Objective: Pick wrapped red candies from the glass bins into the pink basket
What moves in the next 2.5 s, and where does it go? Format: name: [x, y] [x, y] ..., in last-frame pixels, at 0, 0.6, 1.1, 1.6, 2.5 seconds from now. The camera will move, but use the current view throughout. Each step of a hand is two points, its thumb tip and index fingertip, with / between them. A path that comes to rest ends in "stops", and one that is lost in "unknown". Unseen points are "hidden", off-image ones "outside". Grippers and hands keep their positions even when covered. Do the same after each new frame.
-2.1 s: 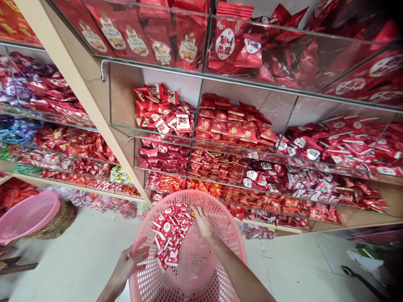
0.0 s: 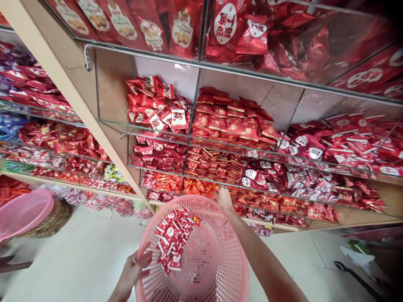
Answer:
left hand: [152, 258]/[152, 248] [159, 255]/[159, 243] [161, 251]/[160, 243] stops
right hand: [216, 191]/[219, 185] [210, 220]/[208, 210] unknown

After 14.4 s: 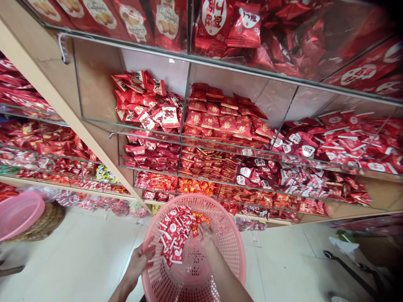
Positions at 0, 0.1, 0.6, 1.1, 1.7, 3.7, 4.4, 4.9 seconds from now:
pink perforated plastic basket: [194, 253] [194, 252] [195, 251] [193, 245] [193, 251] [192, 240] [194, 250] [194, 251]
right hand: [202, 221]/[203, 224] [201, 220]/[202, 224] [203, 209]/[202, 217] [193, 183]/[196, 183] [198, 189]/[200, 187] [192, 189]/[196, 188] [202, 212]/[199, 206] unknown

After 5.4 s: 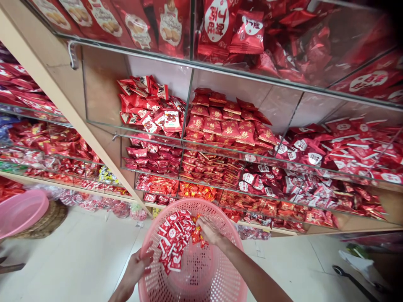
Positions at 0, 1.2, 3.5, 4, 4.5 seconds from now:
right hand: [204, 232]/[198, 228] [202, 194]/[201, 200] unknown

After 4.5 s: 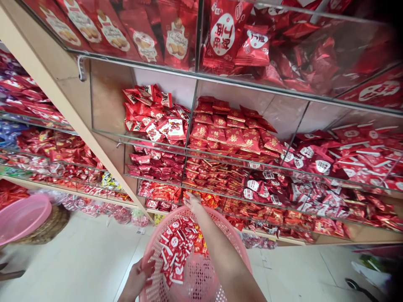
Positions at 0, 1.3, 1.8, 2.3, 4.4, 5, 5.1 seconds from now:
right hand: [186, 192]/[189, 192] [199, 227]/[199, 222] [192, 200]/[192, 193] [186, 192]/[186, 194] [207, 225]/[210, 224] [188, 192]/[193, 193] [187, 192]/[192, 194]

